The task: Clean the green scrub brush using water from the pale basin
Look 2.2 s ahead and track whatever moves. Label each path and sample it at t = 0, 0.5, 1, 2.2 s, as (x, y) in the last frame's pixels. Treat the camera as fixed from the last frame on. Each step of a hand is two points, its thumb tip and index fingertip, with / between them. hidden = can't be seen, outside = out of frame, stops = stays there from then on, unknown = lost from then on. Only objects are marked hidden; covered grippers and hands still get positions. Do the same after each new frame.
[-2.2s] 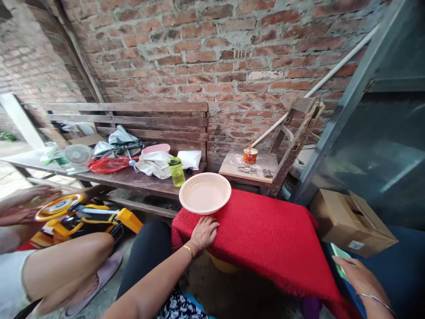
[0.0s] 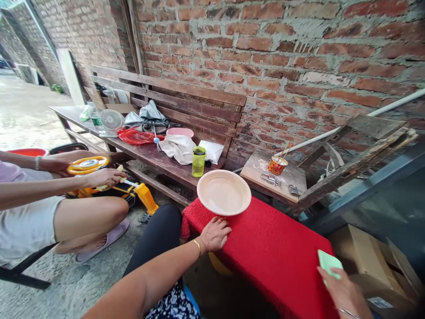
green scrub brush: hidden (289, 278) (305, 285) (297, 286)

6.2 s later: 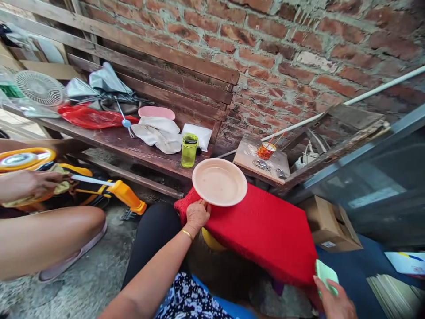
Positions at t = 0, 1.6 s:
green scrub brush: (327, 278) (276, 236)
right hand: (319, 272)/(325, 280) (264, 237)/(267, 233)

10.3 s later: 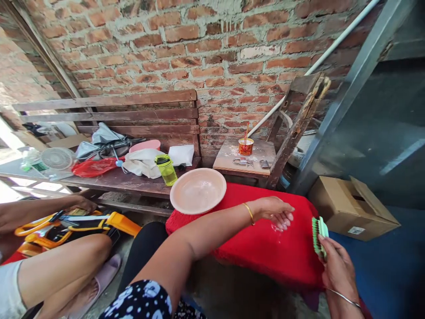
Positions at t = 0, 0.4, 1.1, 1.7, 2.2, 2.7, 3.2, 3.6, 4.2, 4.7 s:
green scrub brush: (320, 238) (319, 237) (243, 236) (232, 237) (316, 260) (333, 277) (266, 237) (232, 230) (258, 224) hidden
right hand: (316, 234)/(321, 236) (317, 235)/(321, 234) (244, 245)/(247, 239) (232, 245)/(236, 240) (299, 260)/(312, 263) (315, 270)/(328, 275) (263, 246)/(269, 242) (232, 237)/(237, 231) (254, 231)/(262, 229) unknown

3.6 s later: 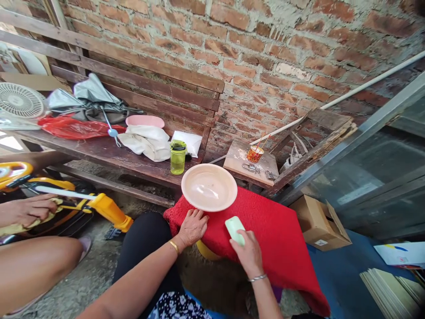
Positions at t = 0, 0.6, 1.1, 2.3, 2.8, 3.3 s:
green scrub brush: (236, 230) (259, 229) hidden (278, 218) (249, 214) (277, 221)
right hand: (237, 238)/(239, 232) (256, 235)/(260, 233) unknown

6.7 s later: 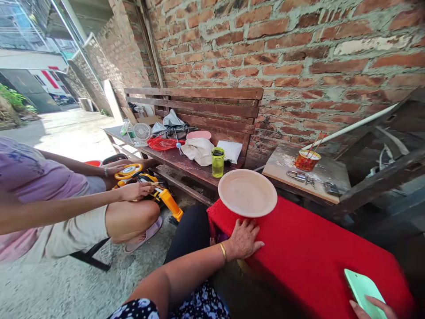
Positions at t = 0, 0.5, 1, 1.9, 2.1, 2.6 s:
green scrub brush: hidden hidden hidden (326, 266) (263, 242) (298, 270)
left hand: (264, 245)/(260, 228) (267, 245)/(261, 227) (248, 238)/(250, 236) (246, 232)/(249, 235) (246, 232)/(250, 235) (253, 238)/(257, 237)

